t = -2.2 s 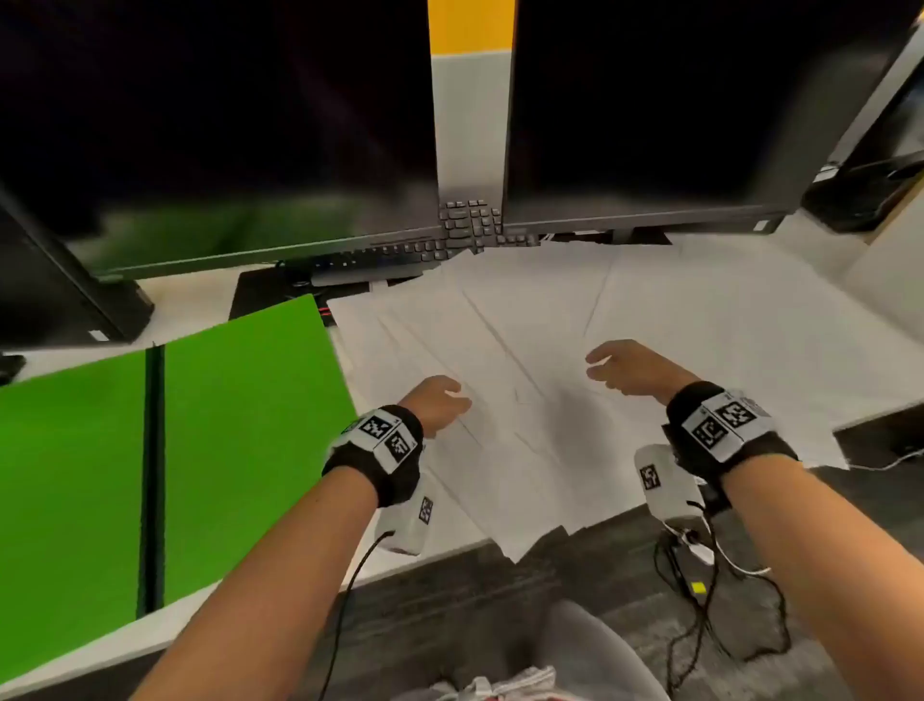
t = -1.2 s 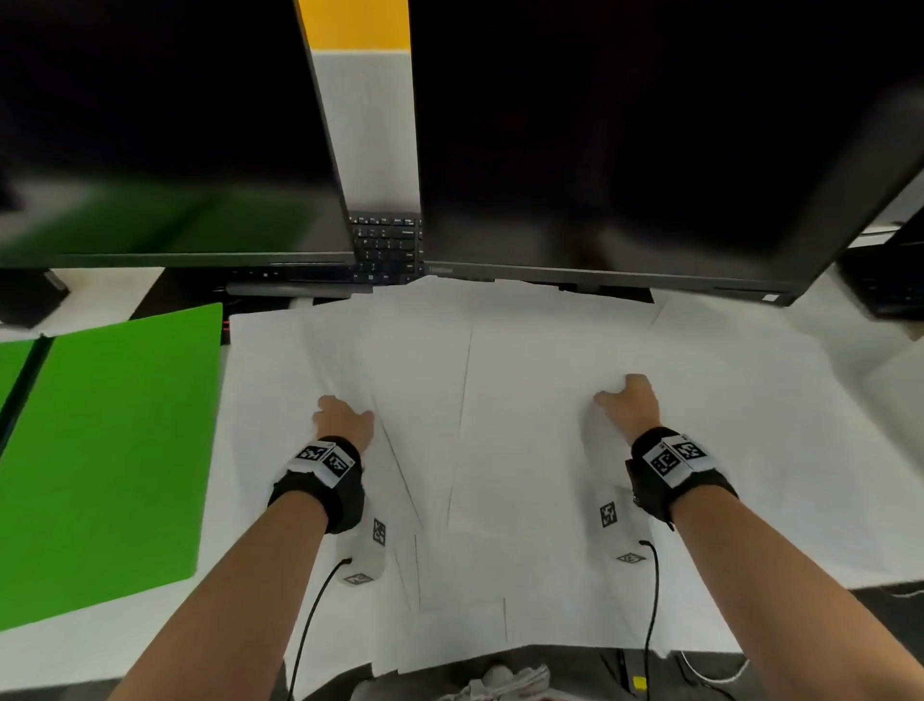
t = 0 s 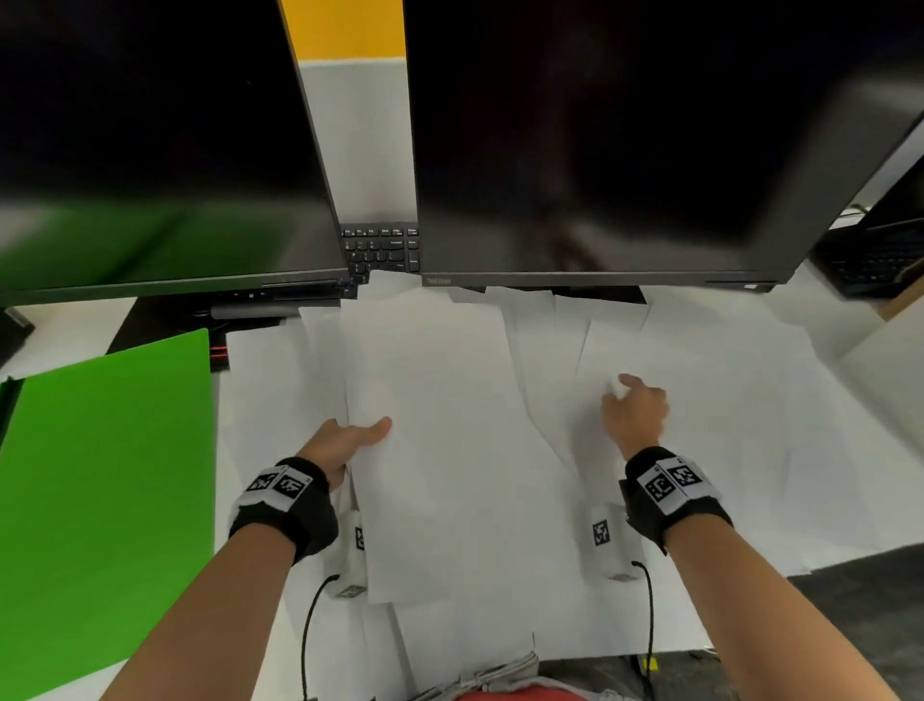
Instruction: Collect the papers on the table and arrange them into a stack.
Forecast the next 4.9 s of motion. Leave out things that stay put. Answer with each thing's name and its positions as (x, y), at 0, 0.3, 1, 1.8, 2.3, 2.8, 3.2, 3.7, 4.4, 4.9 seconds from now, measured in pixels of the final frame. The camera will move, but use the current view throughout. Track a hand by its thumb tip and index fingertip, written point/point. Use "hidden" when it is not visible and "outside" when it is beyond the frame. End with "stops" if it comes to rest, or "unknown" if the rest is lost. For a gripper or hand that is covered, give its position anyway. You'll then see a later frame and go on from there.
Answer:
stack of white paper sheets: (450, 448) (466, 459) (476, 467) (450, 467) (449, 454) (457, 451) (467, 449) (466, 456) (480, 459) (480, 455)
left hand: (399, 416)/(372, 422) (415, 434)/(407, 429) (423, 429)/(407, 426) (398, 455)/(377, 425) (380, 455)/(369, 436) (385, 443)/(374, 434) (394, 440)/(390, 430) (400, 434)/(393, 432) (407, 447)/(396, 437) (415, 433)/(404, 432)
right hand: (610, 394)/(623, 377) (668, 420)/(727, 432) (652, 422)/(646, 429) (508, 420)/(512, 405) (578, 393)/(588, 374) (679, 425)/(741, 431) (698, 422)/(780, 449) (614, 424)/(655, 403) (633, 414)/(666, 411) (613, 401)/(647, 391)

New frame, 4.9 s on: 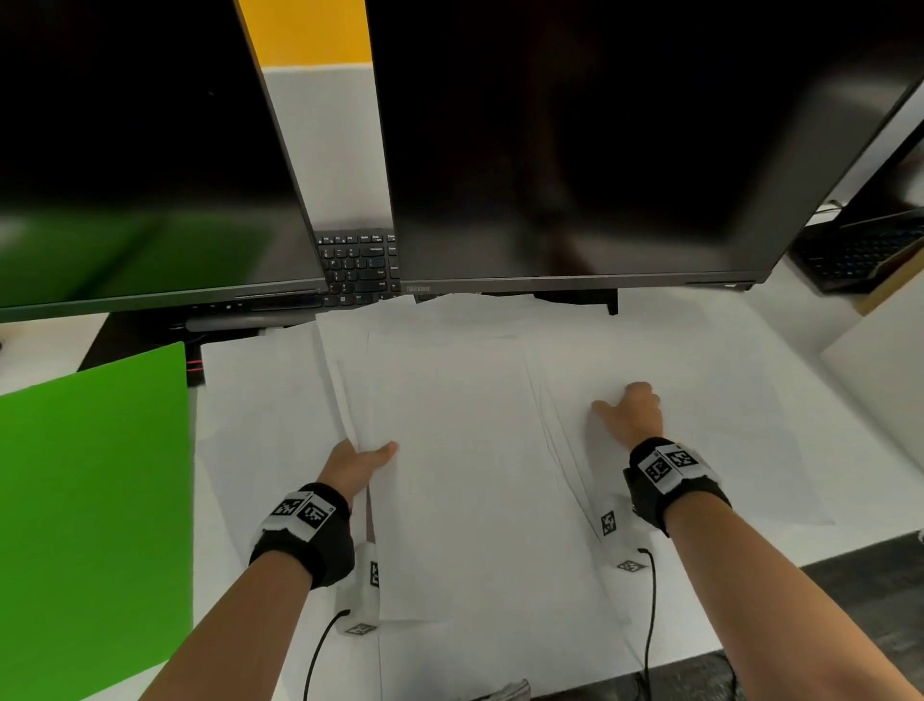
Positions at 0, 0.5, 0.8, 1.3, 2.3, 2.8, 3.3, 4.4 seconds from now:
stack of white paper sheets: (465, 463) (453, 459) (444, 459) (446, 464) (439, 391) (444, 150) (457, 254) (437, 257)
left hand: (398, 443)/(388, 442) (395, 451)/(383, 435) (383, 457)/(378, 441) (383, 453)/(332, 411) (363, 421)/(352, 402) (317, 271)/(290, 251) (370, 325)/(333, 289) (368, 358)/(355, 346)
right hand: (597, 404)/(631, 393) (516, 405)/(529, 405) (556, 380)/(585, 378) (497, 386)/(505, 399) (501, 406)/(507, 378) (523, 267)/(546, 230) (509, 294)/(527, 241) (494, 310)/(500, 292)

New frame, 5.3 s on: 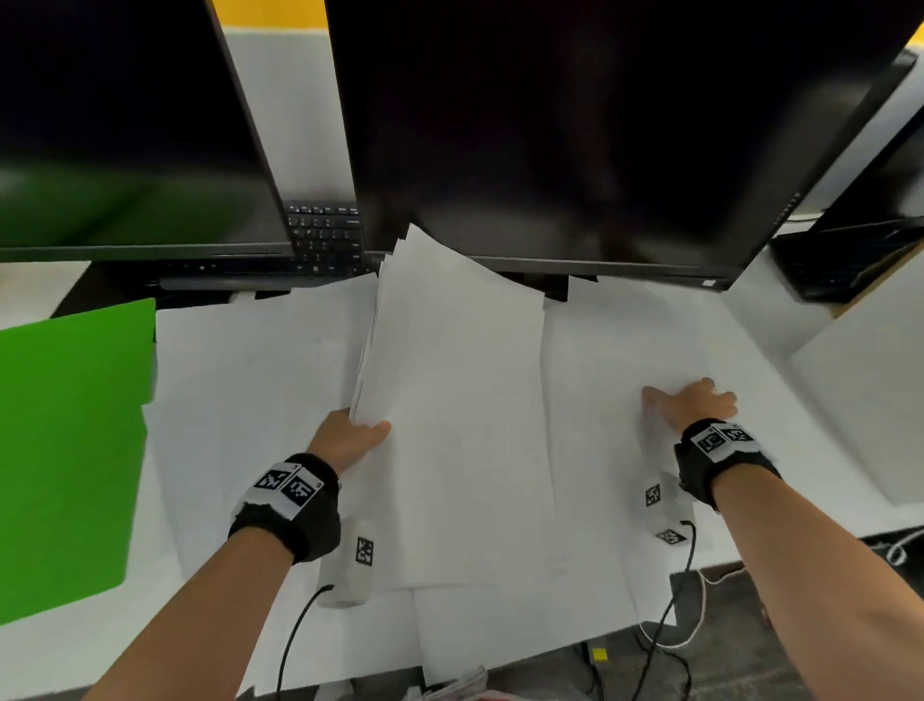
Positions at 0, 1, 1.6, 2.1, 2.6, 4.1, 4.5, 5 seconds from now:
stack of white paper sheets: (459, 419) (466, 428) (474, 436) (492, 432) (501, 424) (332, 444) (322, 431) (321, 438)
left hand: (387, 425)/(375, 428) (398, 437)/(388, 437) (407, 424)/(382, 432) (447, 440)/(429, 419) (290, 444)/(229, 427) (211, 456)/(169, 442) (174, 443)/(167, 427) (254, 419)/(247, 411)
right hand: (645, 395)/(698, 394) (583, 383)/(596, 404) (593, 404)/(594, 402) (546, 418)/(561, 399) (557, 413)/(562, 397) (367, 421)/(403, 400) (390, 428)/(396, 401) (389, 404)/(397, 385)

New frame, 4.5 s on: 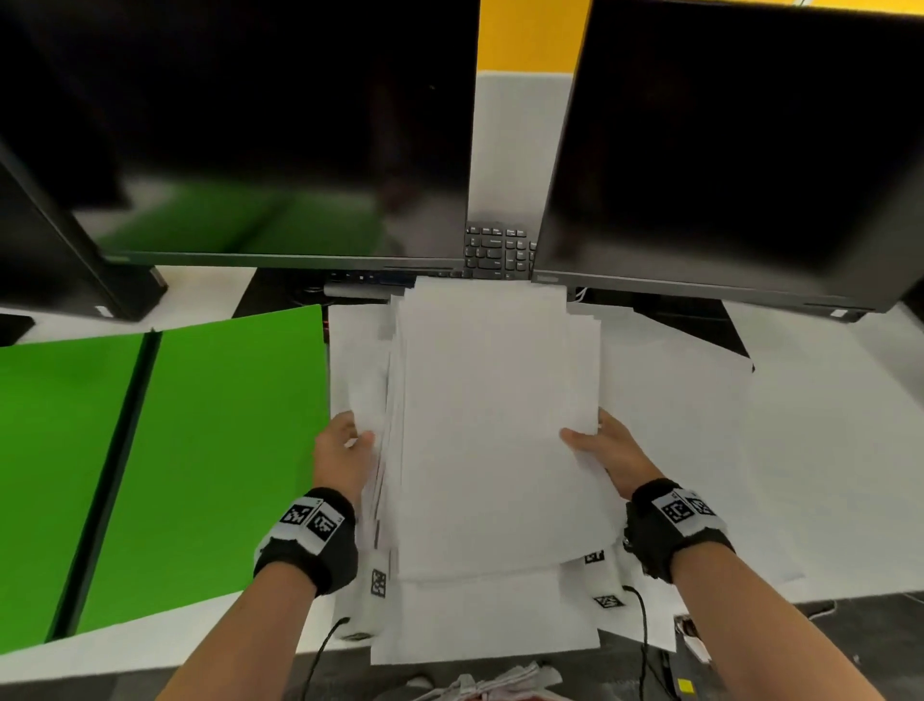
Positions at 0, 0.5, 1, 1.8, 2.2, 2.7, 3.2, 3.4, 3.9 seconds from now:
stack of white paper sheets: (494, 434) (490, 441) (498, 457) (521, 466) (538, 455) (571, 438) (562, 441) (548, 441) (543, 436)
left hand: (364, 436)/(350, 421) (436, 418)/(416, 412) (438, 420)/(430, 416) (451, 428)/(442, 428) (483, 430)/(463, 425) (401, 427)/(349, 419) (407, 421)/(374, 419) (426, 412)/(409, 408) (431, 393)/(404, 405)
right hand: (560, 435)/(558, 410) (558, 413)/(556, 396) (656, 424)/(697, 415) (631, 416)/(646, 421) (599, 418)/(608, 427) (632, 432)/(634, 427) (633, 421)/(643, 418) (628, 419)/(632, 416) (622, 409)/(621, 411)

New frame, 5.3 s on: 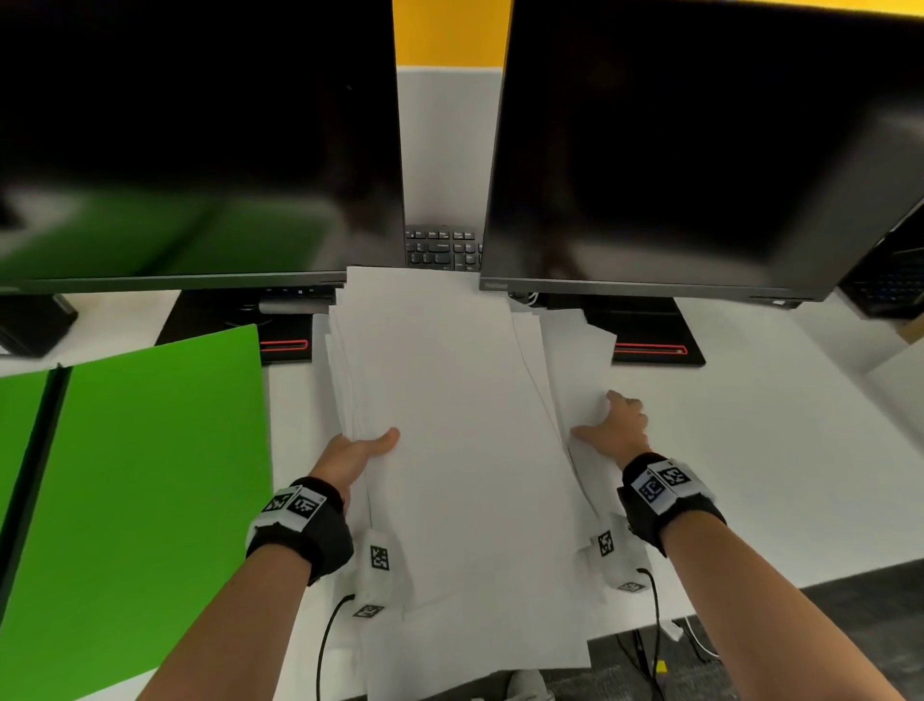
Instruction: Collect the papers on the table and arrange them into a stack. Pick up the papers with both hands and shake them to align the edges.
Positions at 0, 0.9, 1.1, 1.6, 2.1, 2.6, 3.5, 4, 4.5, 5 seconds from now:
stack of white paper sheets: (459, 463) (437, 470) (441, 475) (443, 478) (448, 511) (436, 528) (494, 197) (492, 299) (484, 275) (482, 271)
left hand: (402, 427)/(376, 432) (369, 430)/(326, 438) (385, 427)/(335, 441) (389, 466)/(382, 458) (377, 485)/(363, 472) (371, 488)/(362, 475) (371, 306)/(355, 251) (389, 303)/(370, 261) (383, 262)/(360, 217) (366, 280)/(358, 243)
right hand: (574, 431)/(609, 399) (528, 441)/(524, 434) (552, 451)/(528, 438) (529, 425)/(530, 442) (507, 459)/(523, 450) (508, 475)/(516, 469) (592, 297)/(590, 263) (612, 352)/(579, 301) (605, 308)/(573, 259) (611, 308)/(581, 259)

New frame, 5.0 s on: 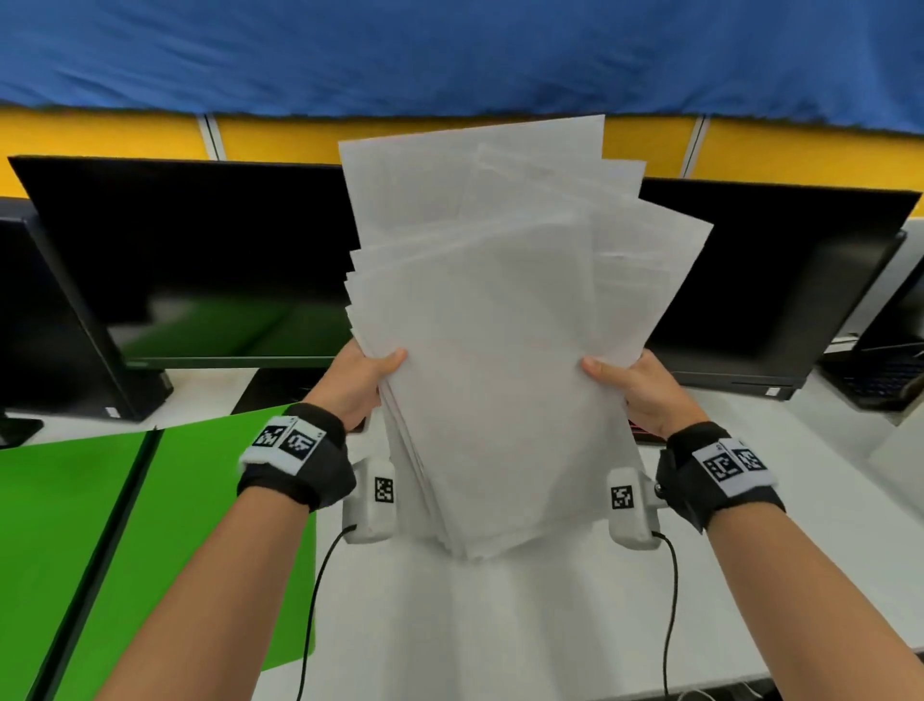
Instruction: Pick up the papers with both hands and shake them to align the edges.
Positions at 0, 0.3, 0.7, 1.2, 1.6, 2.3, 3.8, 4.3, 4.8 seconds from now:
stack of white paper sheets: (498, 344) (504, 286) (504, 336) (498, 375) (512, 318) (488, 371) (461, 360) (464, 355) (473, 368)
left hand: (417, 348)/(411, 326) (397, 290)/(386, 266) (441, 335)/(403, 312) (440, 374)/(415, 350) (452, 344)/(431, 334) (429, 376)/(418, 371) (400, 373)/(398, 361) (409, 361)/(404, 353) (413, 377)/(414, 362)
right hand: (588, 365)/(571, 339) (584, 327)/(579, 311) (566, 351)/(572, 317) (553, 389)/(562, 364) (558, 355)/(572, 337) (538, 393)/(551, 359) (558, 314)/(564, 271) (574, 287)/(547, 320) (527, 339)/(527, 328)

